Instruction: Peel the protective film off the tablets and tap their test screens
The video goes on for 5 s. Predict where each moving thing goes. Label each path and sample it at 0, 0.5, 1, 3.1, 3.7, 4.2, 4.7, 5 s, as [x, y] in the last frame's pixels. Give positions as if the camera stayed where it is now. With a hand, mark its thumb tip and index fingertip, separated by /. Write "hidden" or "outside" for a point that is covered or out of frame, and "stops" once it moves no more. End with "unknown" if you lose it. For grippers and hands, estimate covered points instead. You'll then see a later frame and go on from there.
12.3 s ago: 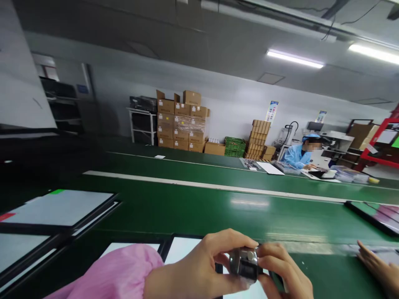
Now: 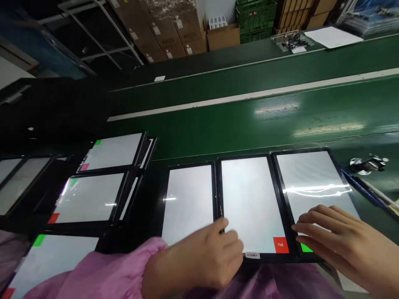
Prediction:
clear protective film: [251, 206] [229, 133] [224, 161] [248, 207] stops
clear protective film: [188, 203] [188, 203] [188, 203] hidden hidden [194, 222] [191, 140] [187, 142]
left hand: [238, 241]/[226, 254] [200, 108]/[203, 109] [172, 208]/[178, 214] unknown
right hand: [305, 228]/[295, 237] [318, 180]/[308, 177] [267, 156]/[258, 143] unknown

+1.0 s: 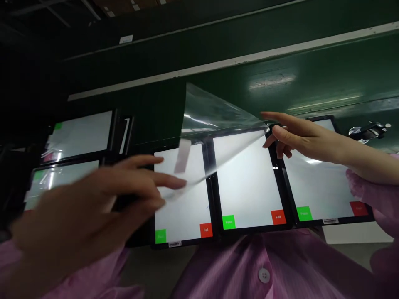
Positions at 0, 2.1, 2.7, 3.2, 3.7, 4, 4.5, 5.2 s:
clear protective film: [215, 137] [244, 185] stops
clear protective film: [182, 199] hidden hidden [190, 205] [173, 116] [168, 119] [170, 123] [176, 161]

